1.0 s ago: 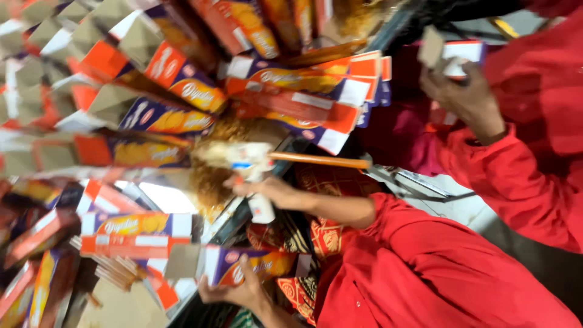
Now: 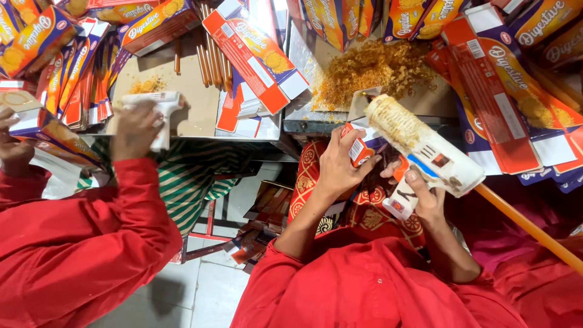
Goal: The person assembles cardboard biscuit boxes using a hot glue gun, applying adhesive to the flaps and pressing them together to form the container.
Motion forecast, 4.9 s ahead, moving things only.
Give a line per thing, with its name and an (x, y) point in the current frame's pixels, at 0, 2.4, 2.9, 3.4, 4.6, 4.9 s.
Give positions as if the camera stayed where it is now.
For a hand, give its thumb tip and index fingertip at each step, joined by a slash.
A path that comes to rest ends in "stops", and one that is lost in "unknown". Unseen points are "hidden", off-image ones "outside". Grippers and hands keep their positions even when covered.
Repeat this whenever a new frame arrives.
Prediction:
white hot glue gun: (426, 153) (406, 74) stops
Digestive biscuit box: (255, 56) (235, 50) (229, 43) (343, 106) (395, 162) (374, 145)
left hand: (377, 159)/(360, 131) (279, 82)/(257, 55) (251, 71)/(242, 59) (337, 148)/(321, 121) (372, 201)/(389, 143) (362, 155)/(365, 117)
right hand: (411, 172)/(403, 157) outside (401, 106)/(397, 96) (364, 148)/(360, 140) (415, 183)/(423, 169) (412, 142)/(403, 130)

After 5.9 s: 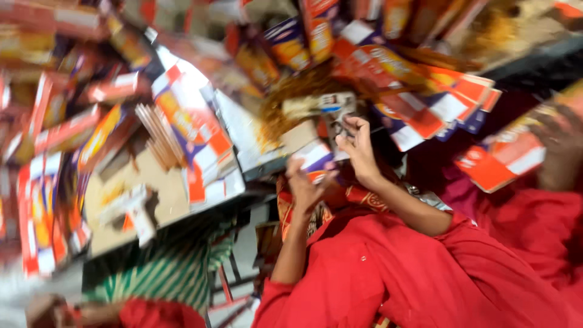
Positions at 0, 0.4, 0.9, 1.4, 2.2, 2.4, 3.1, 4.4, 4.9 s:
white hot glue gun: (326, 106) (329, 99) (331, 115) (336, 155) (354, 119) (325, 92) (316, 96) stops
Digestive biscuit box: (312, 159) (292, 175) (299, 162) (304, 162) (302, 163) (308, 158) (313, 164) hidden hidden
Digestive biscuit box: (189, 117) (189, 117) (189, 117) (189, 117) (189, 117) (189, 117) (189, 117) (180, 102) (180, 109)
left hand: (335, 173)/(302, 160) (303, 171)/(268, 164) (314, 163)/(282, 156) (320, 161)/(290, 149) (313, 161)/(287, 150) (312, 165)/(295, 150) (318, 165)/(291, 158) (193, 134)/(164, 142) (182, 134)/(141, 137)
right hand: (341, 142)/(350, 124) (336, 114)/(318, 121) (334, 140)/(328, 128) (345, 175)/(338, 160) (350, 132)/(347, 130) (343, 98)/(339, 106) (328, 164)/(319, 150) (489, 25)/outside (368, 99)/(368, 80)

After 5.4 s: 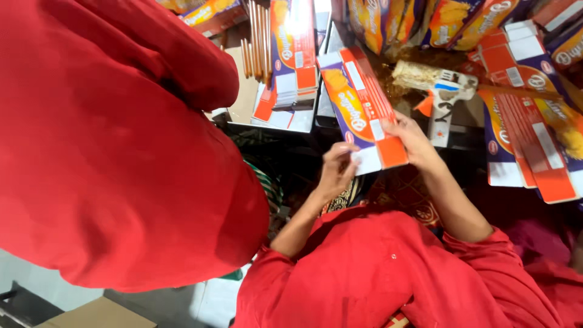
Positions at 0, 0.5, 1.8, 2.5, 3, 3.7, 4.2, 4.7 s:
white hot glue gun: (439, 87) (439, 87) (439, 87) (439, 87) (439, 87) (431, 80) (422, 141) (429, 143)
Digestive biscuit box: (363, 109) (371, 132) (380, 164) (381, 131) (392, 140) (355, 131) (371, 140) (379, 140)
left hand: (349, 154)/(344, 143) (366, 148)/(366, 147) (380, 204)/(389, 145) (390, 158)/(378, 125) (391, 163)/(375, 136) (369, 138)/(343, 119) (389, 149)/(367, 124) (392, 153)/(371, 127)
right hand: (387, 120)/(376, 115) (399, 115)/(423, 77) (424, 156)/(414, 147) (412, 137)/(407, 123) (414, 138)/(434, 123) (427, 93)/(413, 86) (409, 168)/(411, 149) (416, 165)/(417, 158)

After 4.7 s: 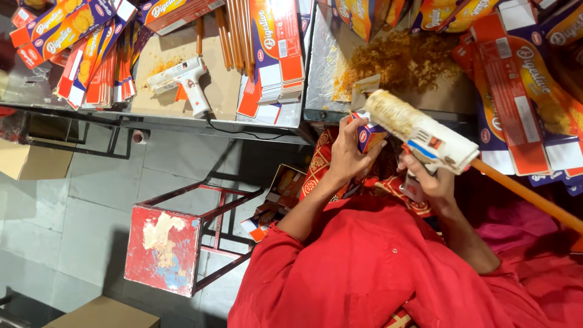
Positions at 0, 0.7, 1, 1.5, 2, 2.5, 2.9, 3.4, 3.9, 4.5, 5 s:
white hot glue gun: (422, 136) (434, 64) (438, 52) stops
Digestive biscuit box: (369, 135) (372, 139) (371, 141) (565, 88) hidden hidden hidden hidden hidden hidden hidden
Digestive biscuit box: (276, 38) (276, 38) (276, 38) (255, 16) (247, 14) (336, 99) (350, 106) (354, 135) (359, 154) (389, 124) (383, 134)
left hand: (383, 144)/(360, 118) (373, 144)/(364, 124) (374, 148)/(359, 131) (292, 82)/(275, 60) (273, 68)/(265, 54) (367, 171)/(379, 162) (348, 125)/(349, 123) (355, 140)/(355, 142) (352, 199)/(368, 152) (391, 150)/(370, 106) (395, 158)/(376, 123)
right hand: (409, 155)/(409, 148) (426, 108)/(439, 79) (384, 151)/(384, 128) outside (488, 85)/(504, 61) (362, 115)/(351, 94) (392, 122)/(403, 93) (391, 114)/(396, 96) (394, 162)/(387, 156) (410, 131)/(426, 97) (397, 127)/(411, 115)

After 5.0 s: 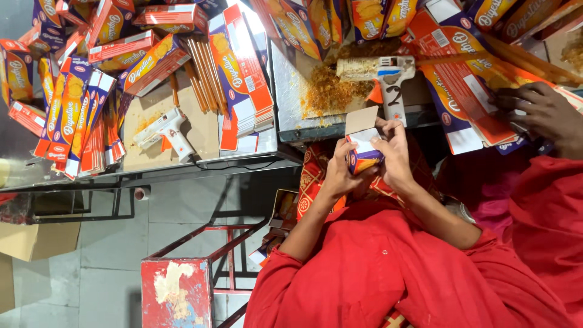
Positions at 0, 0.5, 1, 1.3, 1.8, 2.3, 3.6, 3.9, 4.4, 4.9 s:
white hot glue gun: (381, 72) (382, 68) (382, 116) (382, 134) (384, 132) (379, 72) (380, 66) stops
Digestive biscuit box: (364, 150) (322, 147) (327, 144) (344, 148) (342, 147) (341, 147) hidden hidden hidden hidden
Digestive biscuit box: (240, 66) (240, 66) (240, 66) (240, 66) (240, 66) (240, 66) (216, 61) (229, 55) (179, 89) (342, 108)
left hand: (379, 171)/(353, 142) (334, 144)/(303, 128) (342, 144)/(311, 128) (359, 151)/(332, 129) (358, 150)/(331, 129) (343, 148)/(328, 130) (238, 96)/(200, 85) (240, 93)/(193, 82) (203, 116)/(176, 108) (326, 151)/(323, 144)
right hand: (375, 142)/(385, 129) (411, 80)/(388, 81) (373, 139)/(367, 130) (378, 158)/(373, 145) (380, 155)/(379, 148) (393, 74)/(381, 83) outside (476, 74)/(491, 52) (378, 123)/(374, 113) (350, 129)/(357, 104)

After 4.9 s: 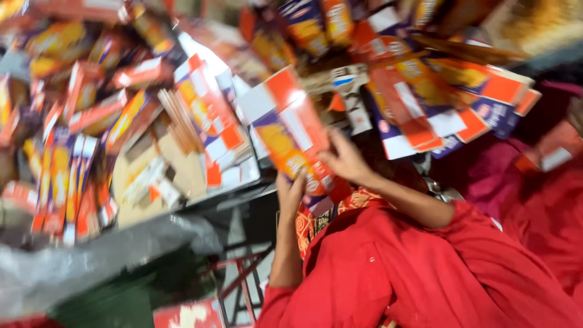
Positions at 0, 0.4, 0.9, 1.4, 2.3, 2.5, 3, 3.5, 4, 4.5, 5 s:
white hot glue gun: (340, 84) (340, 84) (340, 84) (340, 84) (340, 84) (340, 84) (340, 84) (330, 99) (328, 112) (349, 125) (333, 152)
Digestive biscuit box: (291, 137) (317, 151) (320, 159) (323, 170) (328, 152) (323, 159) (283, 187) (278, 183) (284, 178) (287, 176) (305, 170)
left hand: (305, 173)/(302, 167) (323, 174)/(321, 161) (321, 177)/(320, 166) (317, 191)/(321, 163) (345, 174)/(317, 147) (346, 174)/(320, 152) (313, 173)/(283, 163) (301, 168)/(271, 162) (307, 166)/(278, 159) (313, 166)/(284, 158) (335, 166)/(309, 151)
right hand: (321, 150)/(323, 127) (333, 115)/(334, 82) (331, 128)/(332, 92) (354, 146)/(349, 138) (352, 150)/(355, 128) (348, 145)/(338, 138) (364, 128)/(372, 115) (368, 92)/(345, 99) (338, 139)/(335, 123) (360, 144)/(354, 131) (357, 168)/(351, 160)

